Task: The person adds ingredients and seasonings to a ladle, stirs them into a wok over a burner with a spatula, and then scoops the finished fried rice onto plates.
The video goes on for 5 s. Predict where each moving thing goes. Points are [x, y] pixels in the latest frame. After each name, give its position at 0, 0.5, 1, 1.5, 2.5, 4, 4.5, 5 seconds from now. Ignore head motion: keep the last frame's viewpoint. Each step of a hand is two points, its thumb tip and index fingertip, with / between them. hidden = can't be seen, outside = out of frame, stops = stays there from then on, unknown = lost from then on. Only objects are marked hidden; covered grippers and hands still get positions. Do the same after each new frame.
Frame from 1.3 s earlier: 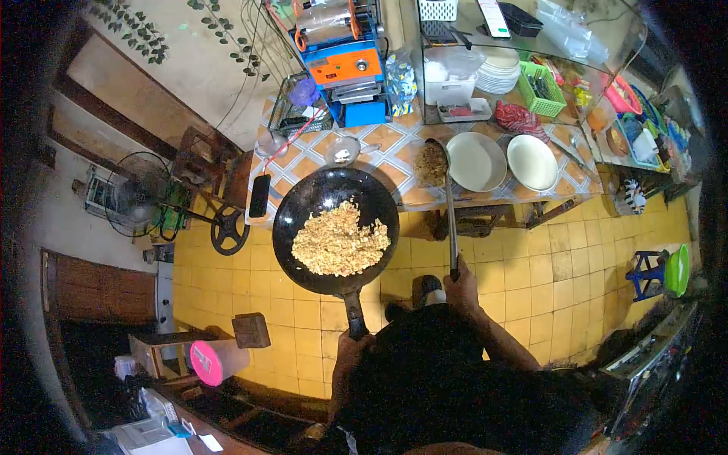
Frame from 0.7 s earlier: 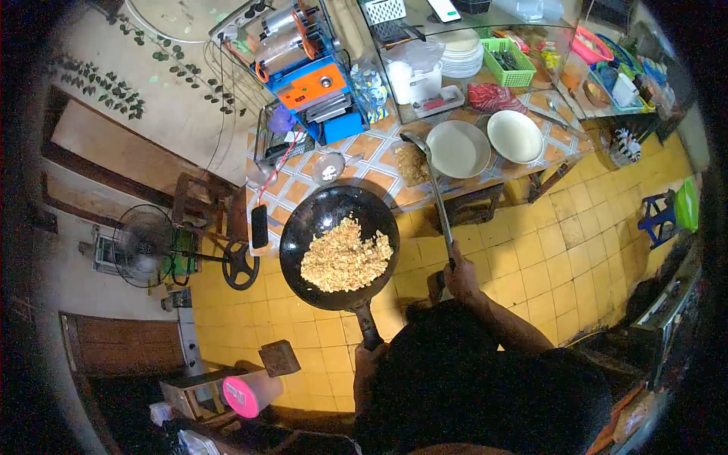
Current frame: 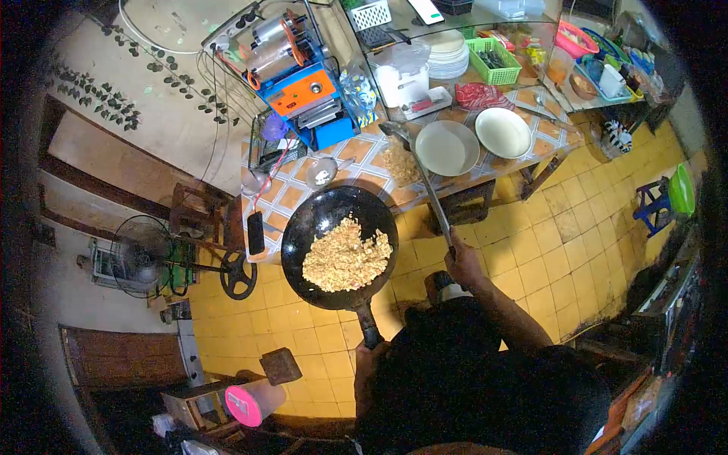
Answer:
black wok: [340, 248] [339, 252] [339, 257] [341, 254] [317, 239] [404, 232] [349, 186] [325, 216]
long-handled metal ladle: [429, 185] [435, 192] [443, 177] [431, 164] [365, 234] [498, 199] [434, 118] [418, 124]
left hand: [389, 343]/[384, 345] [390, 345]/[386, 348] [399, 346]/[399, 347] [423, 332]/[424, 334] [402, 316]/[395, 319] [528, 308]/[508, 311] [451, 277]/[440, 282] [423, 297]/[418, 301]
right hand: [449, 254]/[453, 227] [446, 247]/[446, 232] [459, 232]/[458, 213] [458, 215]/[453, 193] [451, 201]/[420, 198] [567, 174]/[549, 186] [504, 129]/[488, 132] [458, 144]/[447, 134]

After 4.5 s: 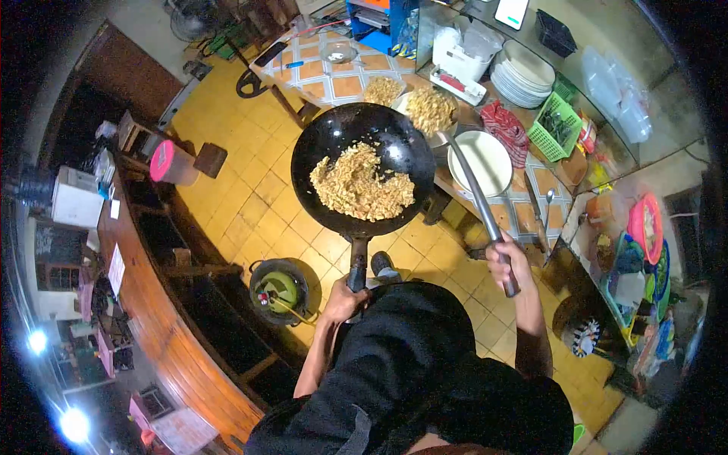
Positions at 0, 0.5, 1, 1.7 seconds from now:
black wok: [363, 169] [331, 170] [313, 195] [327, 194]
long-handled metal ladle: [470, 180] [461, 159] [467, 145] [473, 143]
left hand: [371, 294]/[364, 287] [348, 284]/[344, 283] [356, 299]/[351, 300] [375, 298]/[369, 300]
right hand: [500, 245]/[492, 229] [469, 206]/[473, 186] [487, 205]/[490, 184] [498, 201]/[500, 175]

